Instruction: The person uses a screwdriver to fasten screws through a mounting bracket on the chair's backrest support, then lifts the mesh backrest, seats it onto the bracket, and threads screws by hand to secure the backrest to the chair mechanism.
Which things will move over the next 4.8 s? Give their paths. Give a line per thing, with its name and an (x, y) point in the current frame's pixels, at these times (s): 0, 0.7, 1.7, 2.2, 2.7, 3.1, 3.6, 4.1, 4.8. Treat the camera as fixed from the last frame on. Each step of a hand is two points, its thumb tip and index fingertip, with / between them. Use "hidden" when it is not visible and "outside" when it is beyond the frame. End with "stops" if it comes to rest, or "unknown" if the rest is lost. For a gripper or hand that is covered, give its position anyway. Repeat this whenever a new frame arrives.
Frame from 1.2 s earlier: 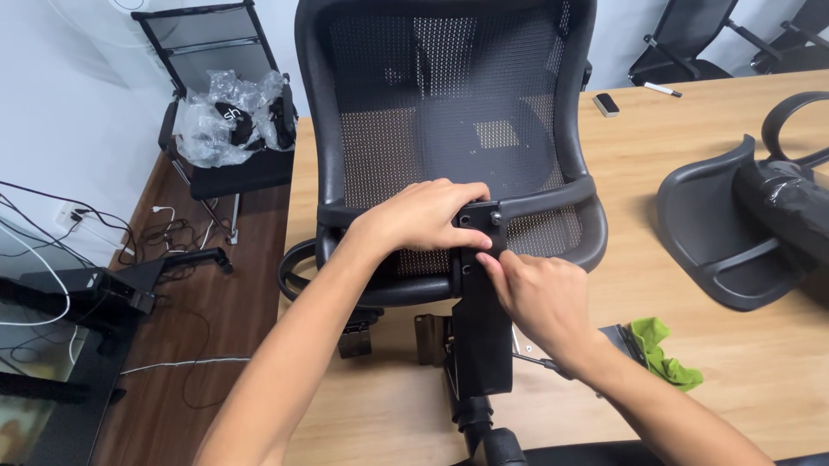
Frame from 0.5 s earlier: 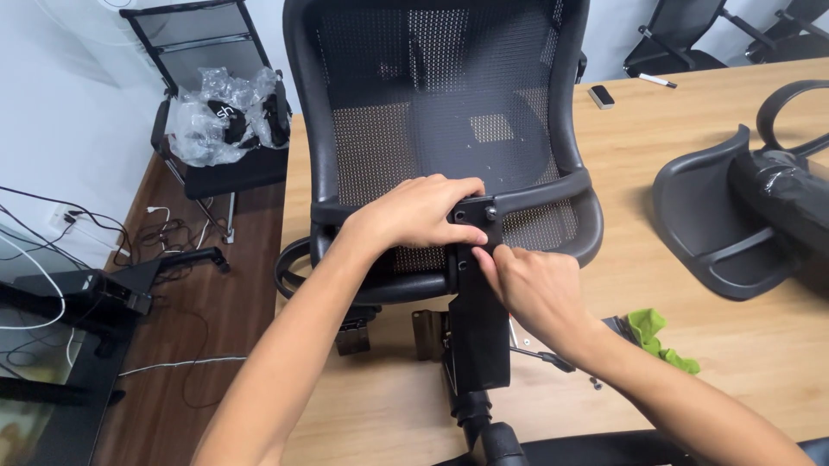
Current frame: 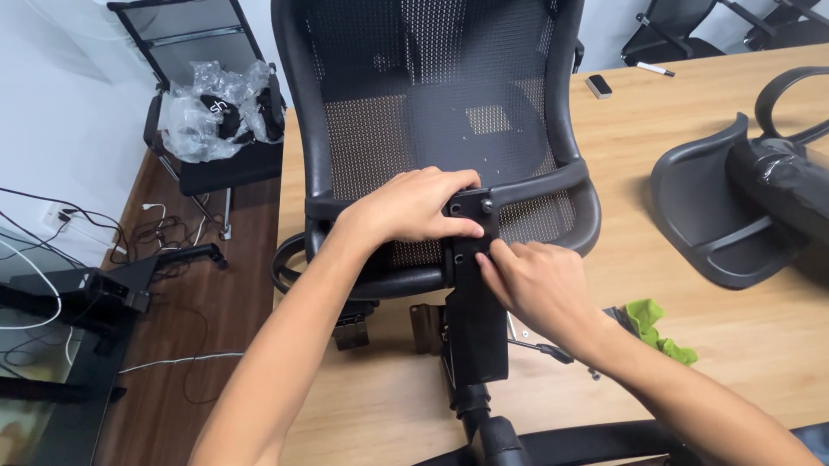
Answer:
right hand: (481, 262)/(504, 265) (554, 334)/(562, 334) (606, 335)/(602, 336) (481, 274)/(475, 251) (453, 262)/(461, 246) (448, 266)/(466, 255) (442, 262)/(473, 258) (446, 272)/(451, 250) (455, 264)/(460, 249)

